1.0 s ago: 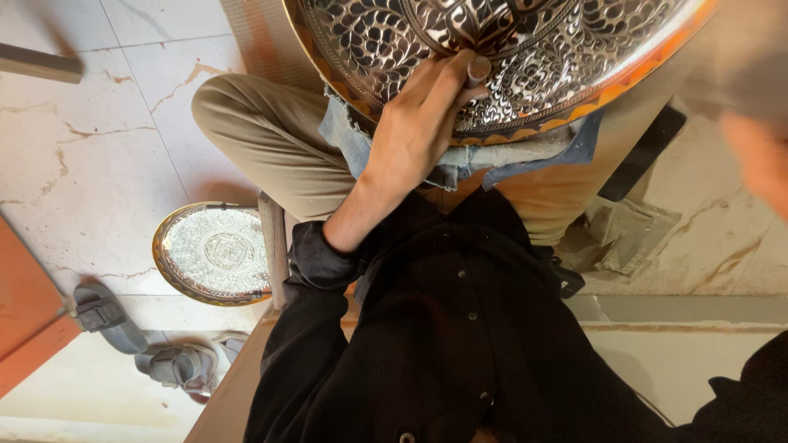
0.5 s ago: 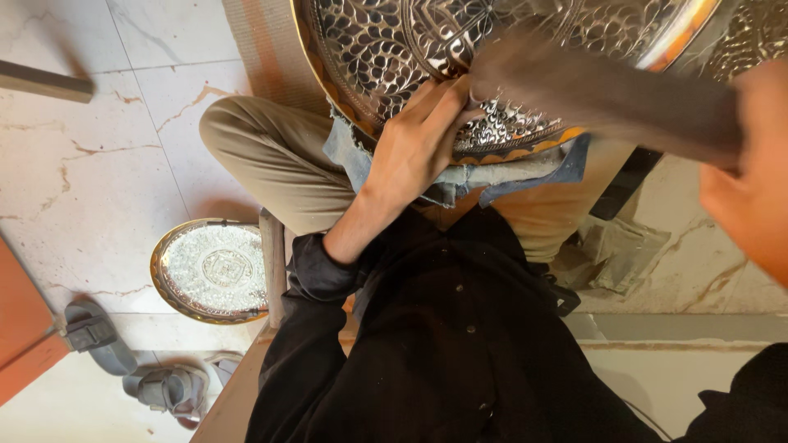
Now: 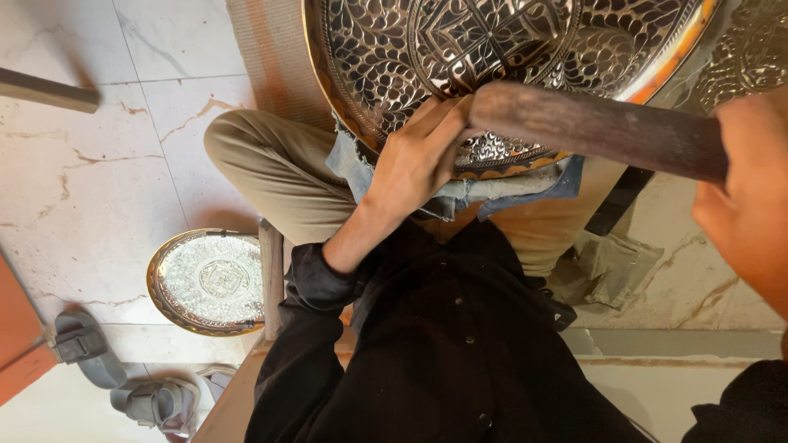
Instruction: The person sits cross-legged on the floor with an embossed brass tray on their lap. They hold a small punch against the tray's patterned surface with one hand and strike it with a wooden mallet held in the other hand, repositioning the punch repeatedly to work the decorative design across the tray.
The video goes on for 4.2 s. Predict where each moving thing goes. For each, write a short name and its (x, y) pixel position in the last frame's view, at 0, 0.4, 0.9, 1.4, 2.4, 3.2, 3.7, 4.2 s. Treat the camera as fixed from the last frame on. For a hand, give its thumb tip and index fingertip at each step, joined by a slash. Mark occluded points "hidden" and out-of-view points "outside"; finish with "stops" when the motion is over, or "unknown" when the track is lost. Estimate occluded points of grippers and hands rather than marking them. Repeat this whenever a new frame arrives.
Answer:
large embossed brass tray: (505, 62) (505, 62) (505, 62) (505, 62) (505, 62) (500, 95) (492, 108) (488, 107)
small metal punch: (470, 122) (473, 118) (482, 109) (476, 112) (380, 108) (329, 106) (302, 105) (439, 109)
wooden stick mallet: (609, 130) (608, 128) (685, 119) (616, 124) (631, 157) (675, 108) (695, 106) (671, 189)
left hand: (467, 133)/(470, 102) (463, 132)/(467, 111) (461, 134)/(469, 101) (457, 135)/(468, 96) (384, 100)/(390, 103) unknown
right hand: (709, 180)/(713, 144) (696, 174)/(703, 153) (678, 167)/(679, 149) (694, 168)/(697, 148) (636, 185)/(665, 179) (601, 131)/(651, 110) (657, 109)/(674, 88) (629, 174)/(652, 170)

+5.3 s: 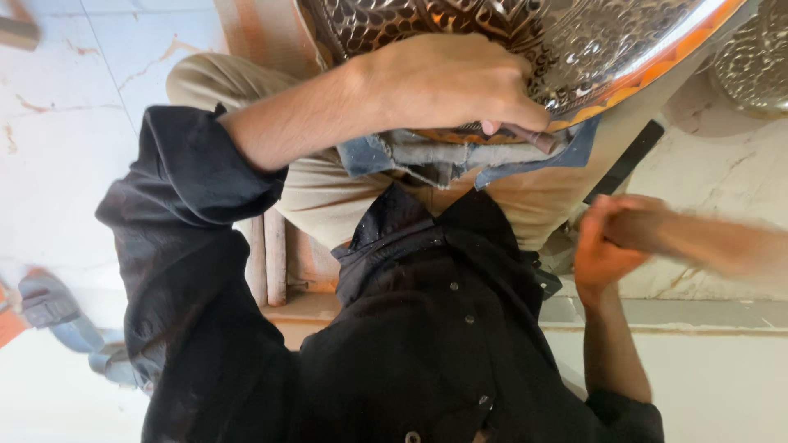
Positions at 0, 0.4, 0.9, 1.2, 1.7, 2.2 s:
small metal punch: (527, 133) (543, 138) (536, 88) (534, 91) (546, 97) (556, 97)
wooden stick mallet: (696, 240) (600, 176) (704, 195) (663, 146) (643, 143) (680, 146)
left hand: (515, 132)/(531, 132) (513, 133)/(543, 130) (503, 95)/(555, 75) (509, 97)/(560, 75) (509, 84)/(548, 74) (519, 89)/(551, 75)
right hand: (609, 195)/(634, 201) (578, 198)/(604, 195) (629, 195)/(655, 198) (637, 185)/(679, 192) (667, 185)/(693, 185) (673, 191)/(709, 188)

